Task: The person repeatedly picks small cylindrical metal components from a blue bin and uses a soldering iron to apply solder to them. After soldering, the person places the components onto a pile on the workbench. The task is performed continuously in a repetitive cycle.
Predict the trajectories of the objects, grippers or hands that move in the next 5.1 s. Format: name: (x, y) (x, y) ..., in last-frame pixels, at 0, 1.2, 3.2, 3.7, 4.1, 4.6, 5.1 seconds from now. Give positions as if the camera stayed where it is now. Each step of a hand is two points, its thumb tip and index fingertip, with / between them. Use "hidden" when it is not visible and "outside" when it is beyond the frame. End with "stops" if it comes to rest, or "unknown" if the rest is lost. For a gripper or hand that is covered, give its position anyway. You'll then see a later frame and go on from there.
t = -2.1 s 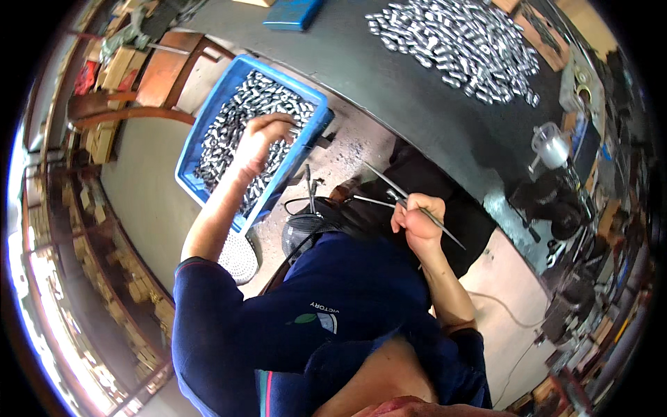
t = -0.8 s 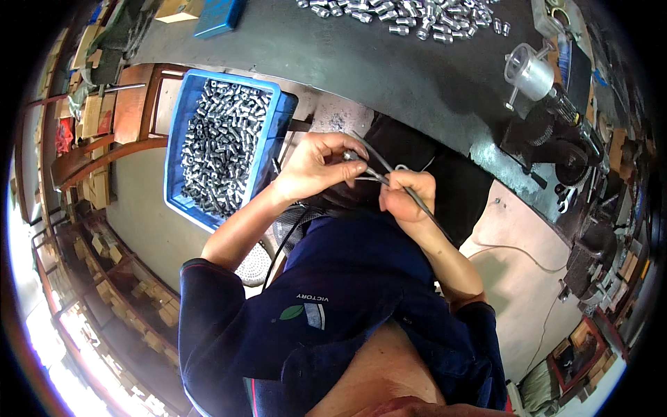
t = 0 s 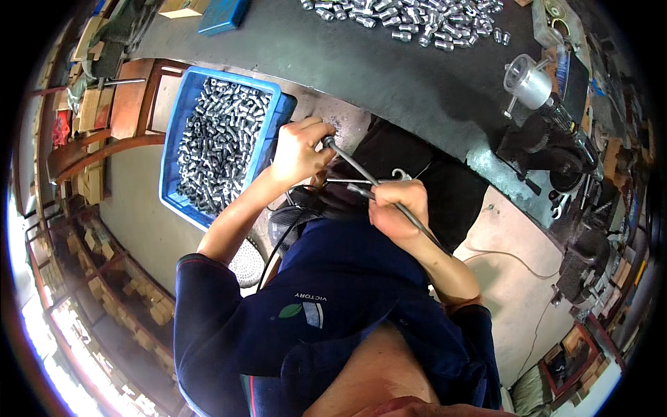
long round metal file: (391, 198) (401, 188) hidden hidden hidden (409, 205) (396, 202)
short metal plug gauge: (363, 192) (371, 181) hidden hidden hidden (384, 195) (377, 187)
small silver metal fitting: hidden hidden hidden hidden (263, 119) (351, 164) (358, 175)
left hand: (333, 155)/(334, 137) (338, 144)/(342, 127) (220, 147)/(225, 140) (224, 148)/(225, 145) (257, 112)/(264, 104) (348, 144)/(358, 166) (365, 174)/(364, 169)
right hand: (379, 205)/(395, 212) (385, 195)/(403, 199) unknown

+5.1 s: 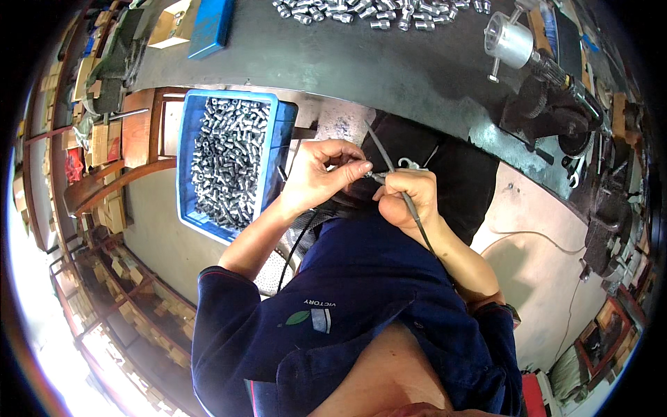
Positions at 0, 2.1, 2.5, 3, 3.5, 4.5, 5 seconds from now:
long round metal file: (402, 191) (437, 204) (420, 189) (417, 189) (417, 191) (399, 188) (402, 178)
short metal plug gauge: (380, 179) (406, 192) (403, 193) (403, 192) (397, 192) (379, 176) (381, 171)
left hand: (367, 167)/(365, 163) outside (226, 139)/(225, 126) (245, 160)/(242, 159) (241, 142)/(243, 138) (361, 166)/(364, 162) (317, 145)/(316, 118)
right hand: (373, 200)/(403, 200) (412, 204)/(429, 220) (413, 205)/(427, 215) (405, 203)/(421, 212) (399, 200)/(422, 214) (382, 195)/(402, 196) (388, 188)/(403, 192)

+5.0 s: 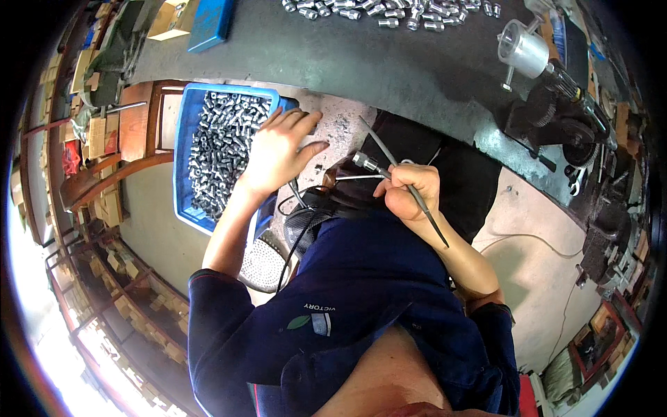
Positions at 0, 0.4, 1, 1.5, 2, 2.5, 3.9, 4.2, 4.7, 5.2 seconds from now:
long round metal file: (405, 180) (410, 182) (411, 207) (418, 195) (402, 198) (410, 181) (425, 194) (424, 193) (420, 194) (415, 195)
short metal plug gauge: (384, 173) (389, 174) (385, 208) (387, 191) (371, 196) (383, 179) (408, 197) (409, 196) (404, 196) (400, 197)
small silver metal fitting: (364, 162) (366, 158) (338, 139) (320, 128) (335, 131) (339, 134) hidden hidden hidden hidden
left hand: (319, 144)/(319, 116) (375, 165)/(375, 157) (339, 148)/(342, 130) (327, 135)/(327, 121) (338, 140)/(339, 121) (340, 141)/(344, 127) (227, 143)/(228, 131) (213, 159)/(208, 153) (220, 166)/(214, 165) (215, 167)/(209, 167)
right hand: (391, 190)/(405, 194) (391, 189)/(406, 195) (402, 229)/(417, 229) (401, 203)/(420, 212) (388, 215)/(409, 213) (390, 188)/(407, 197) (415, 205)/(429, 217) (414, 202)/(427, 214) (407, 202)/(423, 215) (404, 209)/(422, 216)

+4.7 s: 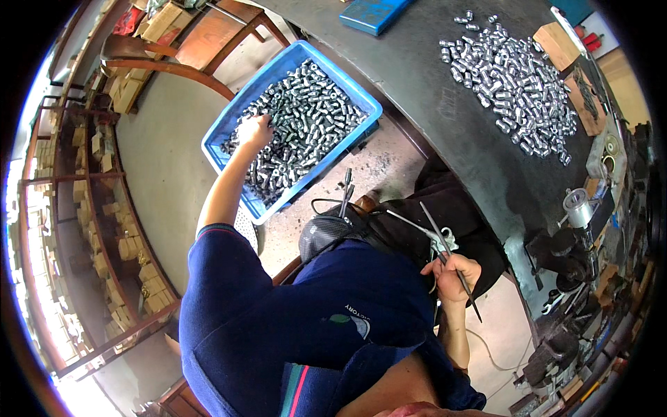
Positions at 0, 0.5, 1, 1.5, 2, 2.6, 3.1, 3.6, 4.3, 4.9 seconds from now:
long round metal file: (452, 260) (454, 259) (453, 259) (448, 258) (443, 250) (447, 248) (453, 267) (447, 248) (461, 264) (451, 255)
short metal plug gauge: (440, 255) (441, 255) (440, 254) (432, 243) (432, 233) (435, 235) (437, 262) (428, 226) (450, 260) (439, 252)
small silver metal fitting: hidden hidden hidden (410, 206) (421, 219) (431, 218) (416, 185) (421, 190) hidden hidden
left hand: (271, 129)/(266, 124) (266, 126)/(259, 122) (287, 111)/(287, 112) (412, 191)/(416, 199) (430, 213)/(425, 212) (436, 225)/(436, 221) (412, 191)/(424, 181) (420, 196)/(430, 185) (431, 69)/(432, 53) (269, 121)/(261, 111)
right hand: (439, 261)/(446, 276) (445, 265)/(445, 277) (439, 263)/(445, 277) (435, 256)/(445, 268) (430, 252)/(443, 258) (431, 247)/(439, 260) (443, 283)/(454, 288) (435, 246)/(442, 255) (448, 269)/(454, 283) (440, 263)/(447, 275)

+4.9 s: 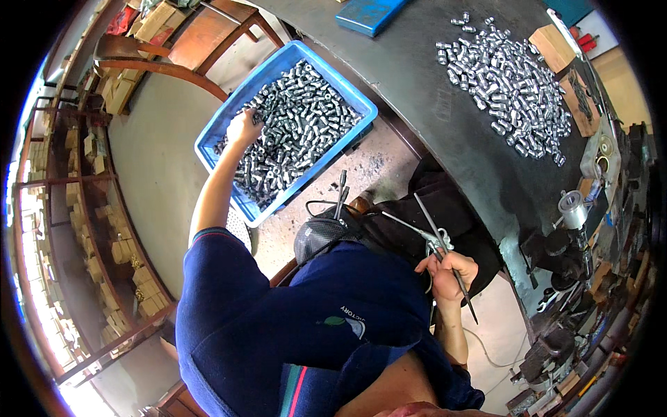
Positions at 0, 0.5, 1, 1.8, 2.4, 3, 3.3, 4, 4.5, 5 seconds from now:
long round metal file: (447, 255) (448, 259) (446, 259) (446, 254) (442, 251) (453, 251) (463, 257) (437, 244) (449, 266) (443, 275)
short metal plug gauge: (436, 253) (435, 255) (433, 254) (431, 238) (433, 235) (437, 236) (452, 247) (418, 223) (433, 256) (427, 262)
small silver metal fitting: hidden hidden hidden (414, 215) (427, 219) (427, 217) (423, 190) (461, 143) (484, 111) hidden
left hand: (264, 122)/(256, 111) (263, 110)/(252, 106) (261, 115)/(259, 108) (417, 197)/(417, 217) (432, 225)/(434, 220) (431, 227)/(435, 222) (424, 202)/(429, 194) (412, 208)/(428, 197) (488, 124)/(491, 110) (571, 371)/(574, 356)
right hand: (437, 264)/(444, 275) (434, 261)/(442, 276) (432, 262)/(440, 276) (434, 255)/(444, 264) (426, 251)/(440, 259) (439, 246)/(439, 260) (456, 262)/(457, 276) (423, 239)/(431, 249) (435, 268)/(444, 284) (421, 279)/(424, 290)

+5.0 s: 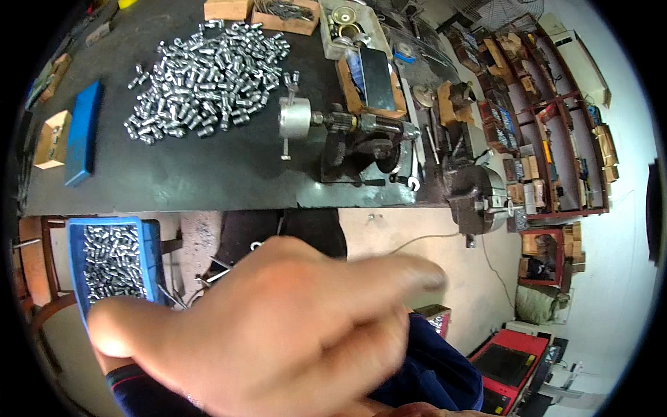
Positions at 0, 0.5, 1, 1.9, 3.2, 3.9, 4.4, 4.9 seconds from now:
long round metal file: (279, 281) (284, 290) (279, 276) (266, 273) (275, 271) (275, 272) (265, 263) (257, 266)
short metal plug gauge: (256, 286) (259, 293) (265, 283) (258, 279) (256, 276) (251, 277) (240, 265) (237, 265)
small silver metal fitting: hidden hidden hidden hidden hidden (175, 266) (211, 261) (218, 263)
left hand: (408, 310)/(421, 262) (353, 379)/(359, 335) (103, 263)/(98, 253) (119, 296)/(114, 302) (113, 293)/(112, 293) (164, 264)/(172, 255) (203, 249)/(218, 261) (224, 266)/(223, 255)
right hand: (270, 301)/(282, 304) (278, 302)/(292, 299) (276, 288)/(290, 291) (267, 291)/(289, 284) (267, 287)/(283, 289) (262, 288)/(280, 286) (255, 274)/(270, 271) (246, 283)/(263, 276)

